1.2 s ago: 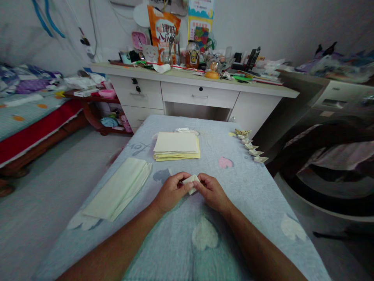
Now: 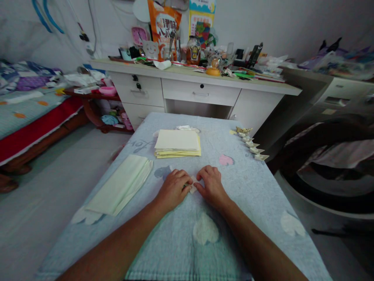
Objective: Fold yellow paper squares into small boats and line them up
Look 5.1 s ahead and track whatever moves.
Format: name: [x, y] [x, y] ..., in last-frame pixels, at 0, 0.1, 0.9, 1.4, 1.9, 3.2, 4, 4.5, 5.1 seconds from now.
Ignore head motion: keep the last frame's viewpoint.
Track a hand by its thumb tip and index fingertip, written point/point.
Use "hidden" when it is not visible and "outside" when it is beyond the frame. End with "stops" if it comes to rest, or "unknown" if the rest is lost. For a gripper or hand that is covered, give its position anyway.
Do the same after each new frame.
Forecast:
left hand: [191, 187]/[192, 187] [189, 188]/[192, 187] [188, 186]/[190, 188] [189, 183]/[188, 185] [188, 181]/[186, 184] [190, 177]/[189, 177] [191, 180]/[195, 179] [189, 180]/[194, 177] [189, 183]/[195, 173]
right hand: [196, 184]/[197, 180] [198, 186]/[194, 186] [197, 186]/[196, 186] [197, 183]/[198, 184] [198, 181]/[199, 184] [197, 181]/[200, 183] [195, 181]/[200, 175] [203, 181]/[204, 176] [197, 185]/[197, 181]

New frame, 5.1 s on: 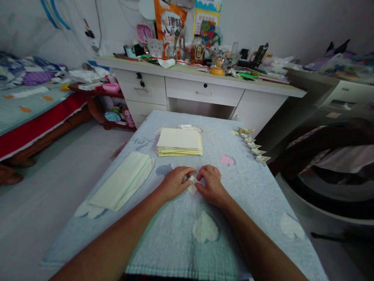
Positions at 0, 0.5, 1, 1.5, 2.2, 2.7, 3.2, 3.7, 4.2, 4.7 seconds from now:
small folded pale yellow paper: [192, 184] [194, 175] [197, 178] [195, 179] [194, 185] [194, 184] [195, 181] stops
left hand: [190, 182]/[196, 172] [193, 181]/[191, 177] [195, 182]/[191, 180] [192, 181]/[191, 179] [186, 184]/[189, 186] [193, 188]/[192, 189] [192, 182]/[190, 186] [191, 182]/[188, 184] [191, 182]/[186, 183] [191, 182]/[186, 180]
right hand: [198, 184]/[198, 180] [196, 179]/[196, 178] [195, 180]/[196, 183] [200, 182]/[198, 182] [201, 189]/[196, 187] [198, 187]/[198, 189] [199, 184]/[199, 186] [199, 180]/[201, 184] [198, 179]/[202, 182] [198, 181]/[200, 180]

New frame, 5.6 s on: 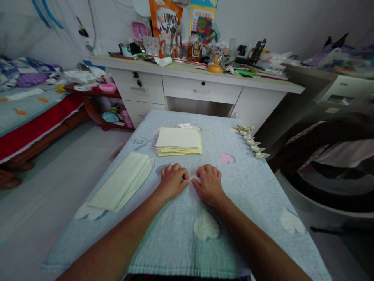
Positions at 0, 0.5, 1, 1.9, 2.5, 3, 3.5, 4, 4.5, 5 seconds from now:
left hand: [189, 181]/[186, 180] [188, 182]/[187, 181] [188, 182]/[188, 179] [190, 182]/[196, 177] [189, 181]/[195, 177] [190, 181]/[195, 177] [191, 183]/[195, 176] [191, 182]/[192, 180] stops
right hand: [193, 180]/[198, 176] [193, 180]/[198, 174] [200, 181]/[200, 167] [203, 182]/[202, 183] [202, 183]/[202, 185] [203, 181]/[202, 184] [202, 183]/[201, 182] [199, 187]/[198, 181] [198, 182]/[198, 181] [198, 181]/[198, 182]

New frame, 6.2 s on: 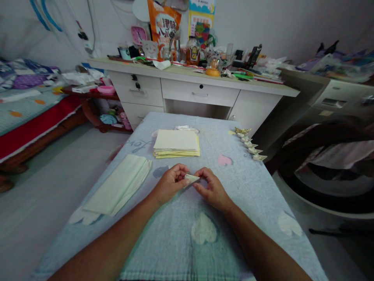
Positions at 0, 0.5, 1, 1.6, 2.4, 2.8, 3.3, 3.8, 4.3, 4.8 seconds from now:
right hand: [194, 184]/[195, 180] [194, 180]/[196, 181] [193, 181]/[196, 178] [192, 182]/[194, 179] [193, 182]/[194, 180] [195, 183]/[193, 177] [196, 184]/[189, 177] [198, 184]/[189, 177] [197, 180]/[193, 176] [199, 178]/[194, 178]

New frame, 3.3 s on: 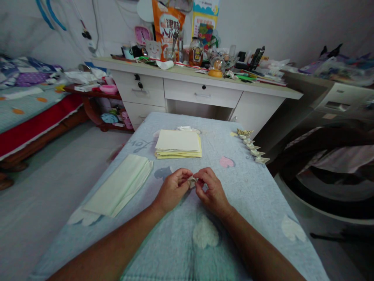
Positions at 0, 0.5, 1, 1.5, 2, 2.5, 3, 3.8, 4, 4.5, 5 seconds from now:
right hand: [198, 185]/[192, 179] [200, 186]/[192, 179] [200, 182]/[196, 177] [201, 179]/[196, 179] [200, 181]/[194, 179] [199, 179]/[196, 177] [196, 184]/[196, 186] [198, 180]/[195, 190] stops

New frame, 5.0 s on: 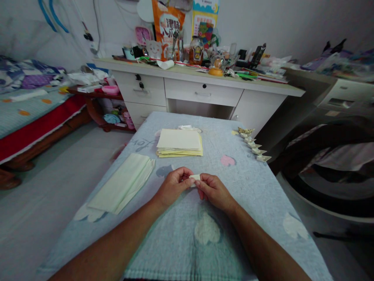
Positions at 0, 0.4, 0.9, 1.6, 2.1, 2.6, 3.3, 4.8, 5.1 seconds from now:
left hand: [196, 180]/[193, 178] [195, 179]/[192, 183] [197, 178]/[196, 178] [195, 177]/[197, 181] [194, 179]/[193, 176] [190, 183]/[193, 183] [191, 189]/[192, 188] stops
right hand: [195, 181]/[197, 190] [195, 181]/[196, 187] [200, 175]/[202, 183] [197, 180]/[199, 185] [196, 184]/[198, 181] [198, 187]/[196, 186] [197, 188]/[195, 189] [194, 189]/[193, 190] [197, 188]/[197, 186]

